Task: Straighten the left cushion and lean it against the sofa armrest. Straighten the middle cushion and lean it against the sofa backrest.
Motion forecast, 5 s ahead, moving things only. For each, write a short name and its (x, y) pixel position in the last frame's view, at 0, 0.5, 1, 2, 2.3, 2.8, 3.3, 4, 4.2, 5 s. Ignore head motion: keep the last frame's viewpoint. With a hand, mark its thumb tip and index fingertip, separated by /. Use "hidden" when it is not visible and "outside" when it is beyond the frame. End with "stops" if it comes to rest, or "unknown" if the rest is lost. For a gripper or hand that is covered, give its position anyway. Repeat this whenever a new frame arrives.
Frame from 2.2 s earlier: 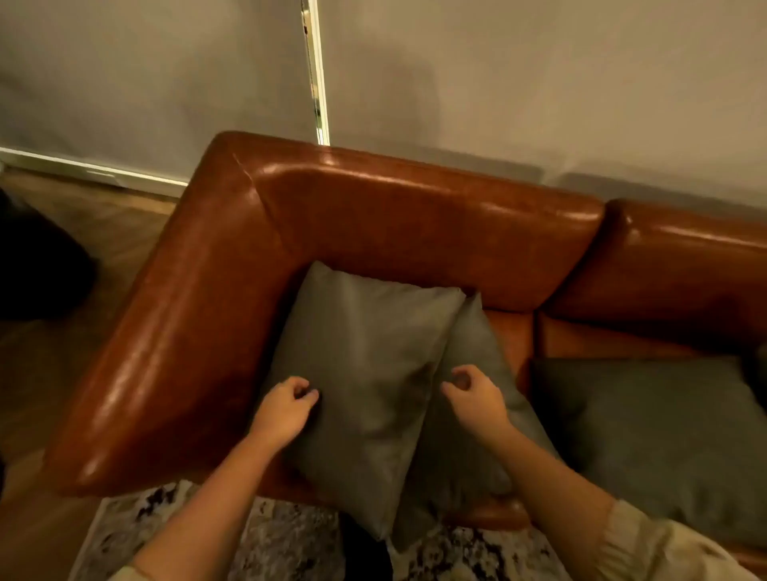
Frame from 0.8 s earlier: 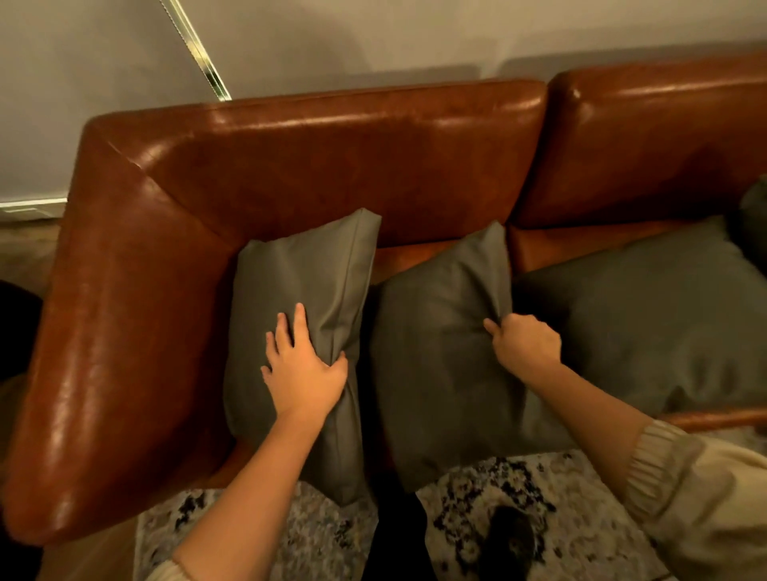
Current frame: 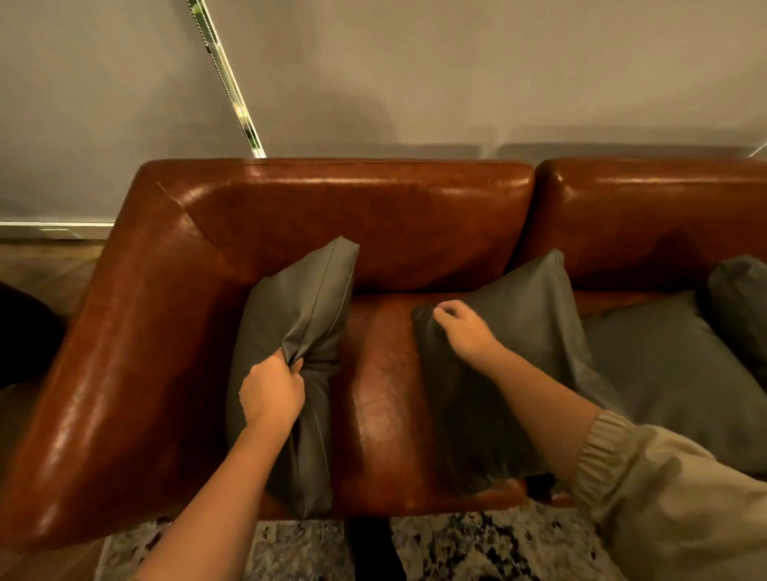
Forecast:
dark grey square cushion: (294, 365) (365, 341) (339, 326) (190, 346) (182, 359) (188, 361) (188, 365) (178, 362) stops
dark grey square cushion: (509, 365) (454, 355) (454, 355) (454, 355) (454, 355) (454, 355) (454, 355) (454, 355) (454, 355) (538, 372)
left hand: (296, 359)/(289, 359) (338, 359)/(337, 355) (293, 397)/(297, 373) (157, 407)/(125, 422) (136, 430)/(109, 447) (142, 434)/(118, 451) (151, 430)/(136, 457) (350, 394)/(367, 396) (426, 400)/(437, 406) (456, 411)/(448, 413)
right hand: (435, 308)/(438, 310) (418, 275)/(404, 297) (339, 243)/(361, 250) (141, 342)/(213, 303) (130, 369)/(205, 320) (143, 377)/(207, 328) (181, 381)/(214, 336) (428, 354)/(423, 346) (537, 358)/(537, 344) (533, 347)/(575, 338)

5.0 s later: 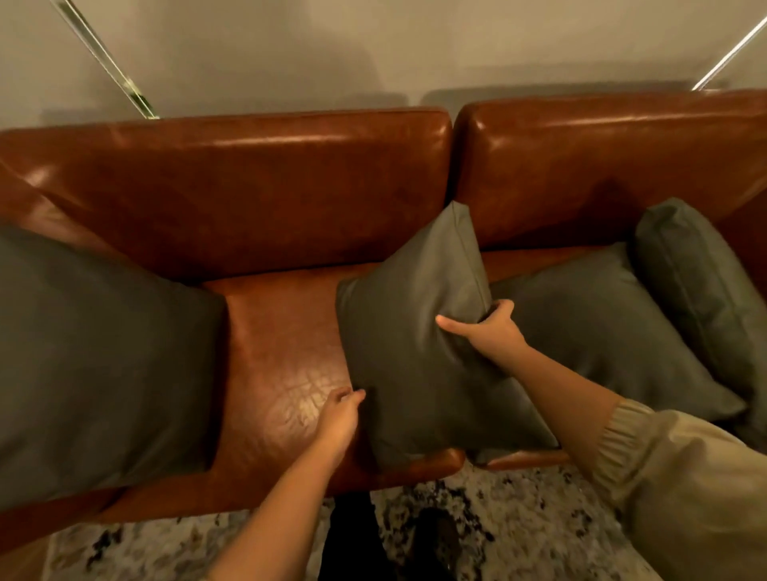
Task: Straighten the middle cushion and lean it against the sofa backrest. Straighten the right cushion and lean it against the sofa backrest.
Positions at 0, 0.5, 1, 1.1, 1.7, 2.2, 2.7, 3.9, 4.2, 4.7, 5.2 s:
dark grey square cushion: (429, 347) (382, 308) (309, 271) (299, 253) (303, 217) (309, 219) (309, 244) (315, 239) (311, 238) (293, 244) (293, 244)
left hand: (364, 392)/(360, 394) (300, 341)/(309, 344) (193, 256)/(231, 270) (189, 236)/(213, 250) (234, 211)/(208, 213) (238, 174)/(206, 190) (229, 192)/(227, 214) (240, 208)/(222, 227) (273, 255)/(245, 260) (425, 270)/(430, 276) (642, 283)/(648, 289)
right hand: (437, 318)/(493, 303) (419, 307)/(431, 272) (353, 248)/(382, 219) (338, 224)/(373, 206) (339, 195)/(398, 177) (325, 157)/(399, 149) (330, 190)/(390, 183) (335, 188)/(393, 184) (375, 240)/(380, 229) (506, 261)/(502, 250) (702, 258)/(691, 247)

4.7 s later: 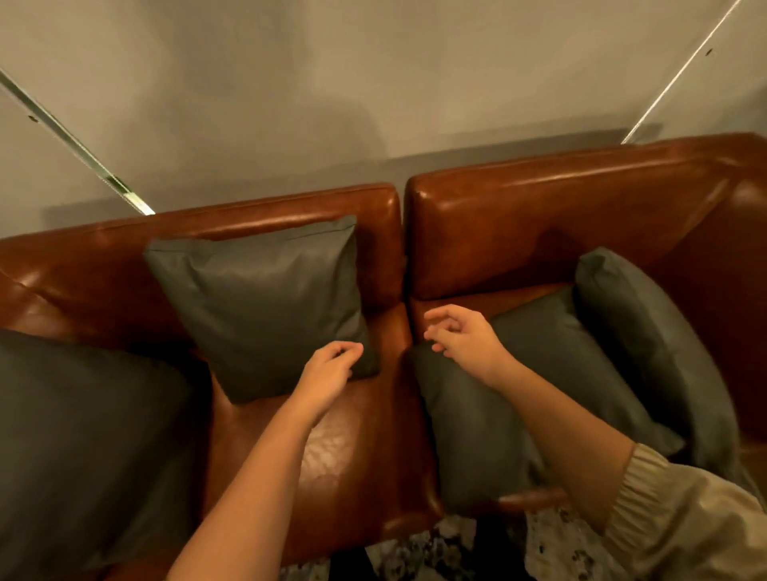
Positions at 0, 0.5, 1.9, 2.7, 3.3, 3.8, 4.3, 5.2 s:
dark grey square cushion: (533, 395) (533, 395) (523, 391) (505, 400) (495, 367) (481, 327) (500, 318) (466, 304)
dark grey square cushion: (659, 353) (659, 353) (683, 350) (696, 344) (706, 346) outside (707, 390) (692, 375)
left hand: (367, 343)/(372, 348) (560, 342)/(566, 347) (684, 453)/(639, 404) (653, 468)/(652, 410) (612, 418)/(592, 382) (597, 322)/(580, 314) (627, 301)/(581, 281) (554, 272)/(518, 257)
right hand: (438, 330)/(433, 320) (616, 313)/(607, 302) (676, 359)/(710, 298) (685, 354)/(717, 297) (698, 361)/(712, 304) (712, 392)/(713, 326) (644, 396)/(638, 371) (597, 364)/(601, 337)

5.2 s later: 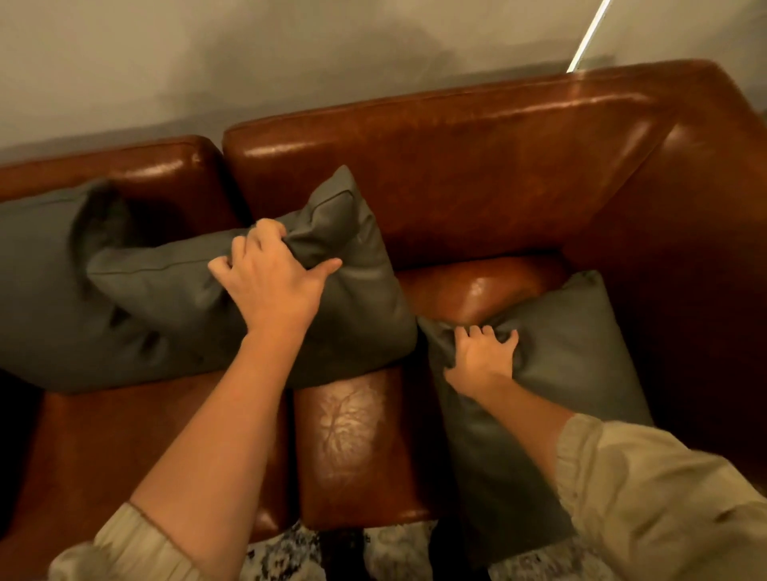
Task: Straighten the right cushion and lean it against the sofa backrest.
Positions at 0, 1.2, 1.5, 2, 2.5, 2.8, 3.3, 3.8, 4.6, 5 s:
dark grey square cushion: (276, 294) (297, 262) (386, 213) (423, 223) (441, 226) (448, 222) (444, 212) (441, 209) stops
dark grey square cushion: (539, 395) (425, 441) (440, 396) stops
left hand: (335, 258)/(275, 238) (379, 220)/(343, 207) (477, 185)/(442, 159) (373, 173)/(283, 168) (383, 159)/(332, 199) (391, 169)/(325, 191) (439, 220)/(413, 134) (433, 214)/(410, 133) (419, 245)/(351, 251) (414, 247)/(362, 247)
right hand: (445, 370)/(463, 335) (482, 343)/(510, 345) (480, 237)/(531, 209) (498, 155)/(553, 146) (518, 124)/(543, 132) (522, 132)/(587, 117) (452, 212)/(461, 122) (444, 205)/(458, 122) (483, 226)/(520, 221) (477, 240)/(491, 233)

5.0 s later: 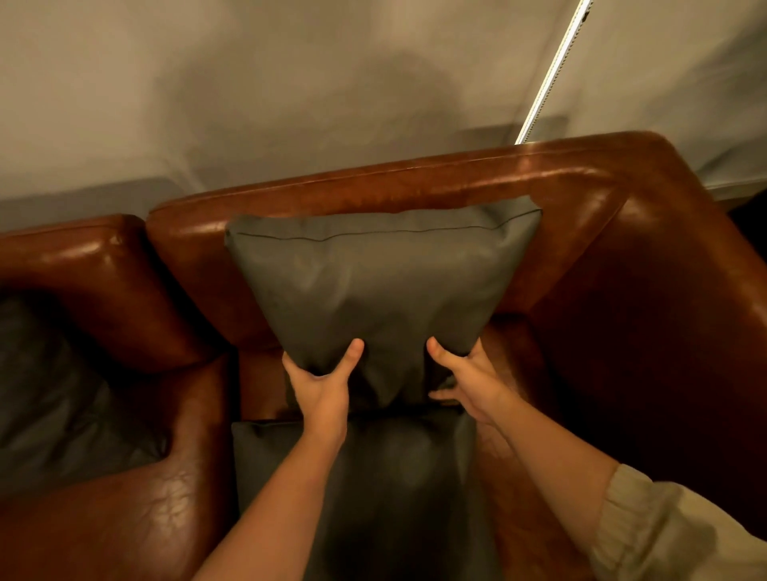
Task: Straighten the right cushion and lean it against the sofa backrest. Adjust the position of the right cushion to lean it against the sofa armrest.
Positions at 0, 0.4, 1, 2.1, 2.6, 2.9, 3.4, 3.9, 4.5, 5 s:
dark grey square cushion: (383, 300) (372, 297) (374, 305) (374, 305) (374, 305) (374, 305) (374, 305) (374, 305) (374, 305) (355, 315)
dark grey square cushion: (378, 503) (378, 503) (378, 503) (414, 552) (627, 493) (677, 427) (645, 415) (642, 416) (633, 388) (633, 388)
left hand: (358, 342)/(305, 336) (354, 343)/(303, 343) (332, 420)/(314, 396) (331, 518)/(318, 510) (492, 457)/(497, 476) (580, 425)/(549, 431) (622, 405)/(553, 392) (513, 395)/(522, 399) (286, 278)/(237, 289) (237, 277)/(216, 274)
right hand: (424, 339)/(444, 319) (421, 323)/(449, 304) (432, 392)/(457, 365) (489, 512)/(525, 503) outside outside (682, 433)/outside (687, 428)/outside (504, 261)/(555, 248) (421, 257)/(470, 237)

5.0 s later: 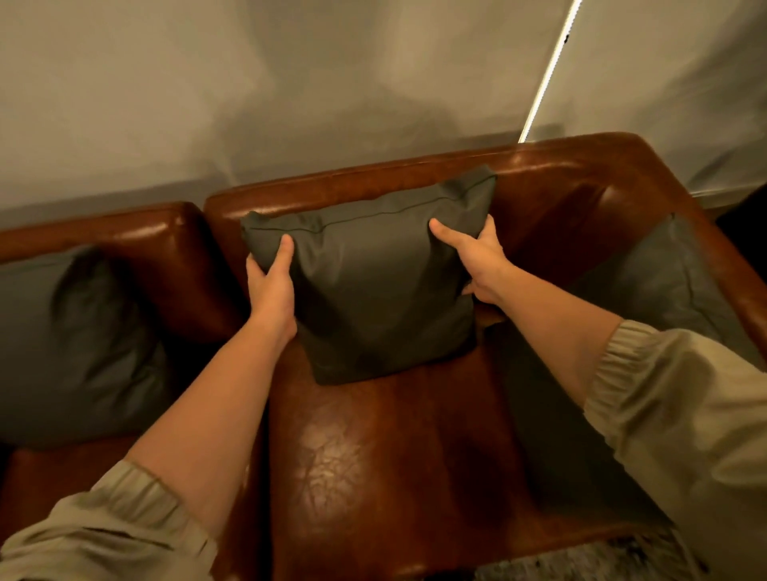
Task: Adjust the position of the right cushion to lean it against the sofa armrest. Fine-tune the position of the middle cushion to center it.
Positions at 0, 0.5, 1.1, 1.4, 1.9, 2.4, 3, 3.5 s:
dark grey square cushion: (66, 353) (66, 353) (66, 353) (66, 353) (66, 353) (66, 353) (85, 336) (105, 332)
dark grey square cushion: (374, 278) (348, 287) (353, 277) stops
left hand: (286, 233)/(265, 239) (268, 267)/(235, 283) (342, 317)/(292, 313) (316, 381)/(311, 371) (161, 445)/(164, 436) outside outside outside
right hand: (427, 219)/(468, 211) (412, 251)/(458, 232) (507, 394)/(514, 360) (456, 386)/(463, 360) (271, 385)/(274, 364) (3, 311)/(113, 283) outside/(71, 272) (33, 313)/(105, 275)

